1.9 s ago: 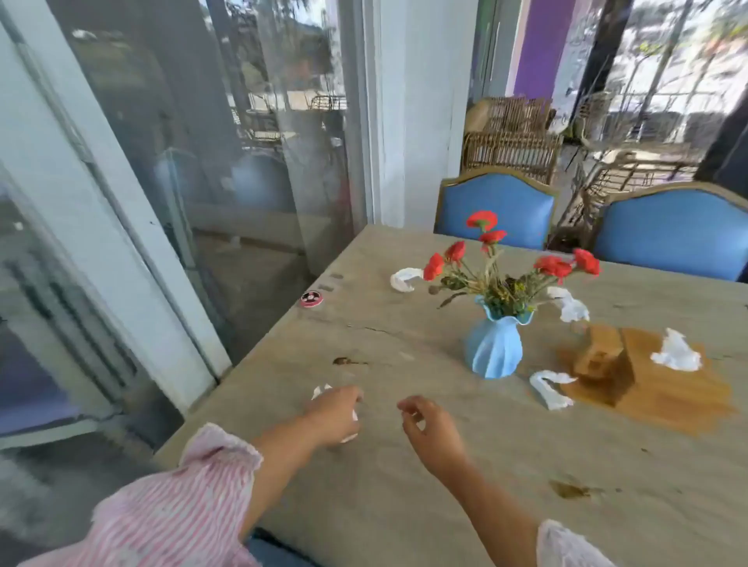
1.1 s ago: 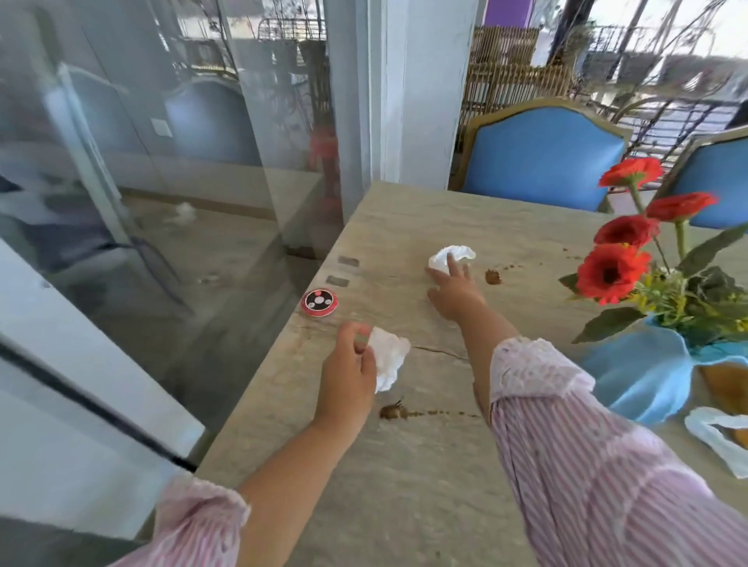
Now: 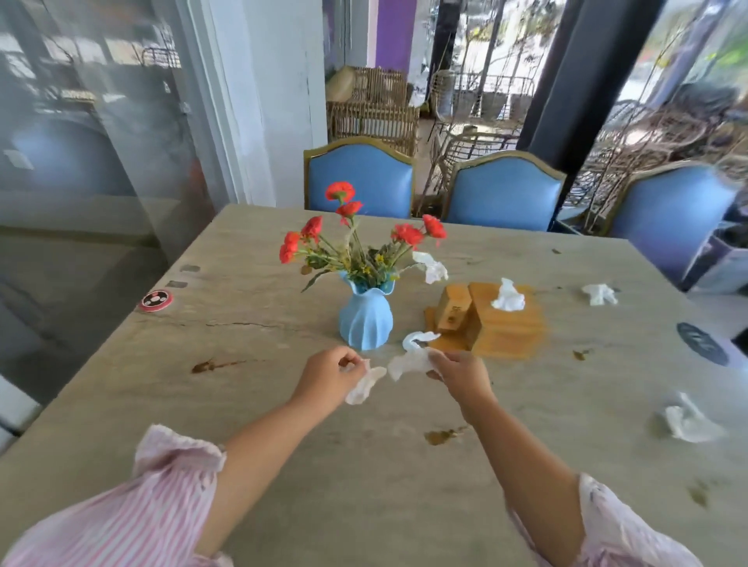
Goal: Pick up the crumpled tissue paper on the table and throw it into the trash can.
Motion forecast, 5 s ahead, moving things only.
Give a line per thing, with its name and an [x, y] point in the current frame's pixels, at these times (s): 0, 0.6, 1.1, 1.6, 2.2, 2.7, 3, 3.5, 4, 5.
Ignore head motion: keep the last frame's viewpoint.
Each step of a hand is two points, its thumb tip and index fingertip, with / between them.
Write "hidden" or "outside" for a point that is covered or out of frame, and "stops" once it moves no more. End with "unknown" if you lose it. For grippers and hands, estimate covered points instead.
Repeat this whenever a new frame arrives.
crumpled white tissue: [365, 383] [376, 407] [508, 433] outside outside outside [747, 425] [673, 441] hidden hidden
crumpled white tissue: [409, 362] [417, 362] [558, 390] outside outside outside outside [680, 428] hidden hidden
crumpled white tissue: [418, 340] [415, 376] [558, 428] outside outside outside outside [692, 447] hidden hidden
crumpled white tissue: [692, 422] [692, 422] [692, 422] [692, 422] [692, 422] [692, 422] [692, 422] [692, 422] [692, 422] [683, 408]
left hand: [366, 361]/[359, 366] [369, 396]/[367, 377] [514, 416]/[508, 399] outside outside outside [741, 425]/[734, 420] [677, 442]/[663, 441] outside/[742, 403] [694, 414]/[673, 406]
right hand: [432, 356]/[429, 377] [424, 363]/[415, 363] [571, 403]/[554, 377] outside outside outside outside [685, 427]/[676, 425] [739, 380]/[726, 381] [642, 307]/[630, 305]

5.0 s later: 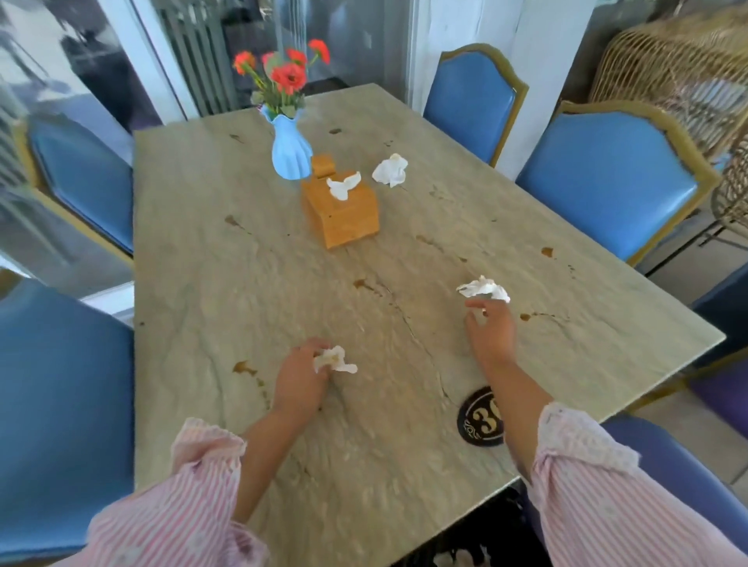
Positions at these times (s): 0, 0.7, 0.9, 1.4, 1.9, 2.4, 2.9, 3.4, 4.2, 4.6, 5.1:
crumpled white tissue: [334, 360] [431, 370] [493, 426] outside [486, 566] hidden hidden hidden hidden hidden hidden
crumpled white tissue: [484, 289] [493, 330] [545, 397] outside outside hidden hidden hidden hidden hidden hidden
crumpled white tissue: [390, 171] [390, 171] [390, 171] [390, 171] [390, 171] [390, 171] [390, 171] [390, 171] [392, 174] [416, 197] [544, 438]
left hand: [327, 365]/[327, 346] [427, 366]/[425, 360] [494, 432]/[493, 415] outside [480, 563]/[479, 557] outside [473, 423]/[471, 399] [397, 261]/[397, 247] [402, 241]/[404, 230] [404, 246]/[402, 230] [541, 493]/[532, 445]
right hand: [471, 314]/[468, 304] [500, 333]/[496, 327] [560, 413]/[555, 406] outside outside outside [532, 396]/[519, 389] [426, 224]/[422, 221] [395, 181]/[388, 179] [418, 202]/[412, 199] [559, 441]/[555, 433]

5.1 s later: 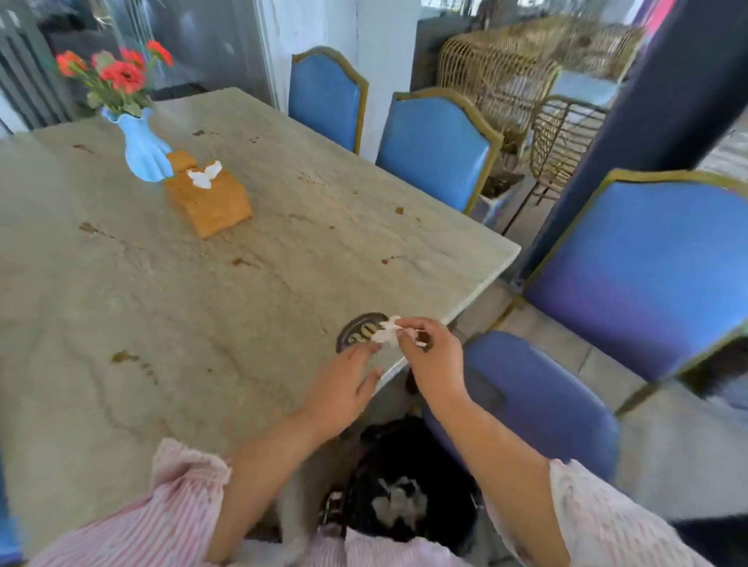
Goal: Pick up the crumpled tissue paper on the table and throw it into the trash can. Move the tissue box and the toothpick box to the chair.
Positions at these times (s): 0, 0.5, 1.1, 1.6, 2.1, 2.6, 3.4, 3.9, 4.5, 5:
crumpled white tissue: [390, 332] [435, 479] hidden hidden hidden hidden hidden hidden hidden hidden
wooden tissue box with toothpick holder: [207, 196] [207, 196] [207, 196] [207, 196] [207, 196] [207, 196] [207, 196] [207, 198] [196, 188] [163, 190]
left hand: [386, 365]/[385, 341] [422, 475]/[420, 453] [402, 481]/[398, 471] [368, 454]/[374, 434] [6, 414]/[46, 388] outside [60, 210]/[80, 211] [157, 199]/[179, 192] [155, 200]/[176, 199] [116, 187]/[137, 168]
right hand: [400, 330]/[395, 325] [445, 475]/[445, 471] [431, 488]/[430, 484] [395, 433]/[392, 431] [93, 390]/[96, 400] outside [145, 220]/[156, 223] [198, 192]/[226, 209] [182, 175]/[208, 183] [145, 179]/[189, 193]

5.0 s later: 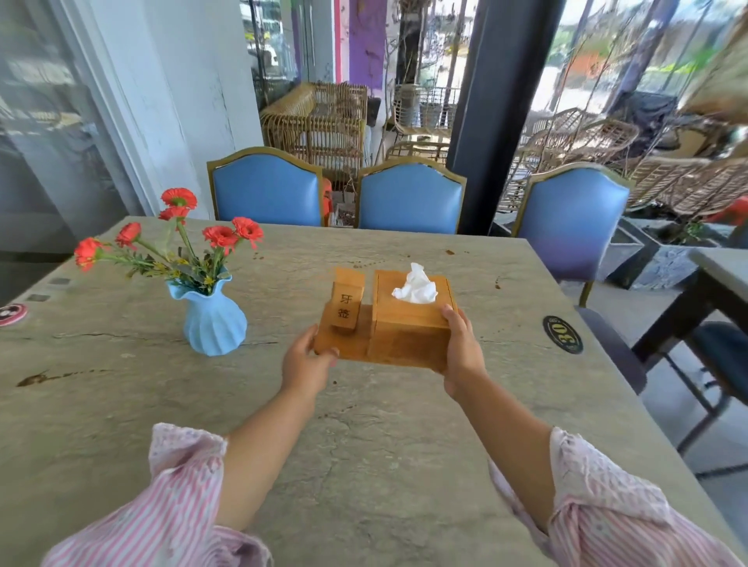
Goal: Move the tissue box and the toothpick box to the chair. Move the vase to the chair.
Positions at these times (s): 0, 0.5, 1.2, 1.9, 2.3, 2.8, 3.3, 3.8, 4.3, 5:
wooden tissue box with toothpick holder: [394, 320] [656, 409] outside [665, 326] [620, 325] [604, 328] [607, 326] [616, 328] stops
left hand: [335, 351]/[316, 324] [594, 460]/[559, 407] [713, 419]/[683, 385] [639, 342]/[634, 340] [597, 338]/[589, 339] [587, 354]/[576, 342] [592, 352]/[580, 342] [682, 347]/[655, 333] [717, 395]/[665, 377] outside
right hand: [445, 305]/[451, 302] outside/[736, 393] outside [706, 315]/[696, 317] [647, 320]/[639, 320] [631, 324]/[625, 325] [635, 323]/[626, 328] [676, 333]/[664, 327] [693, 369]/[656, 350] outside/[523, 537]

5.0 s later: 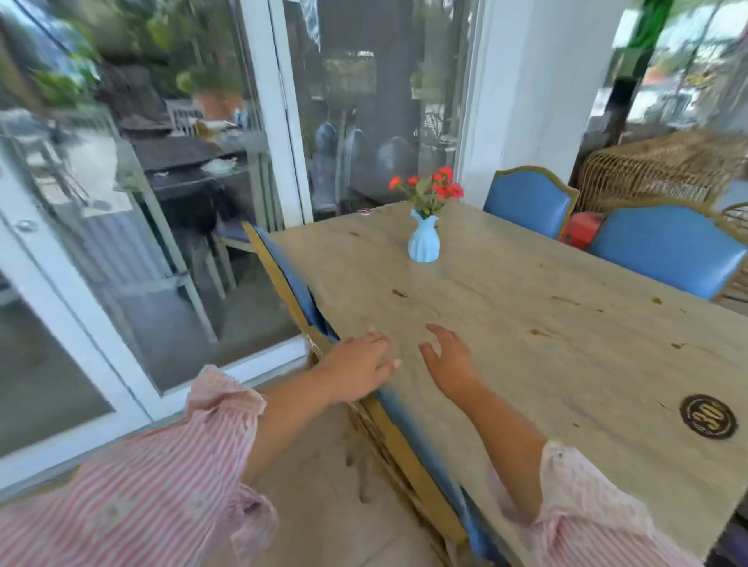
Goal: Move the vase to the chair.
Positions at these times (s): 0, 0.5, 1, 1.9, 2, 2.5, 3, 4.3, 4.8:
blue vase with red flowers: [424, 238] [424, 238] [424, 238] [423, 239] [423, 240] [414, 237] [429, 272] outside outside
left hand: [398, 356]/[392, 334] [330, 297]/[333, 287] [342, 255]/[345, 247] [428, 237]/[426, 233] [429, 235]/[426, 234] [418, 233]/[419, 228] [435, 270]/[442, 250] outside outside
right hand: [423, 343]/[429, 325] [359, 290]/[369, 283] [367, 263]/[376, 261] [422, 271]/[439, 265] [422, 270]/[439, 264] [428, 261]/[439, 260] [460, 303]/[477, 300] outside outside

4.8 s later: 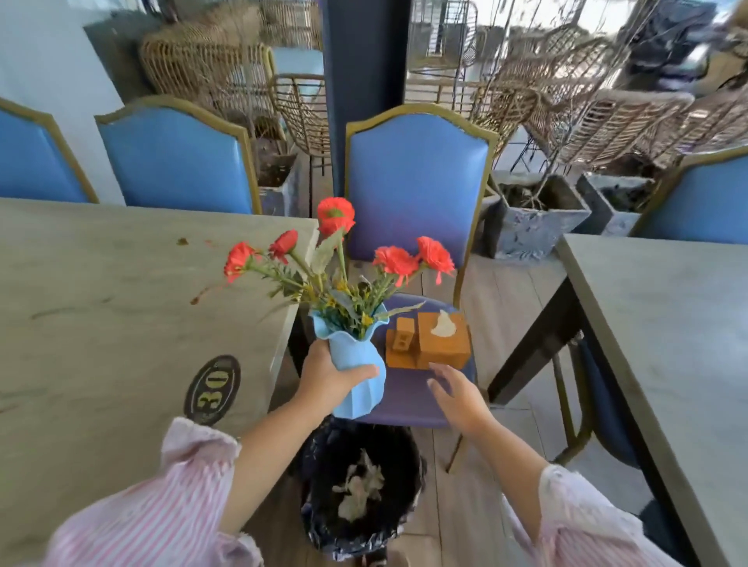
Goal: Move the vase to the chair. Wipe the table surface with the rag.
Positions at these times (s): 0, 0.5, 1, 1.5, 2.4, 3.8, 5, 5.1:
blue vase with red flowers: [355, 372] [375, 288] [378, 299] [384, 301] stops
gray rag with black trim: hidden [362, 369] [362, 369] [362, 369] [362, 369] outside [127, 540] [113, 523]
left hand: [377, 367]/[352, 344] [394, 283]/[371, 287] [390, 300]/[368, 297] [402, 297]/[377, 302] [347, 379]/[337, 363] outside outside outside
right hand: [428, 377]/[429, 361] [423, 305]/[420, 294] [414, 314]/[412, 321] [418, 311]/[417, 323] [371, 370]/[370, 367] [70, 530]/[60, 515] outside outside/[7, 553]

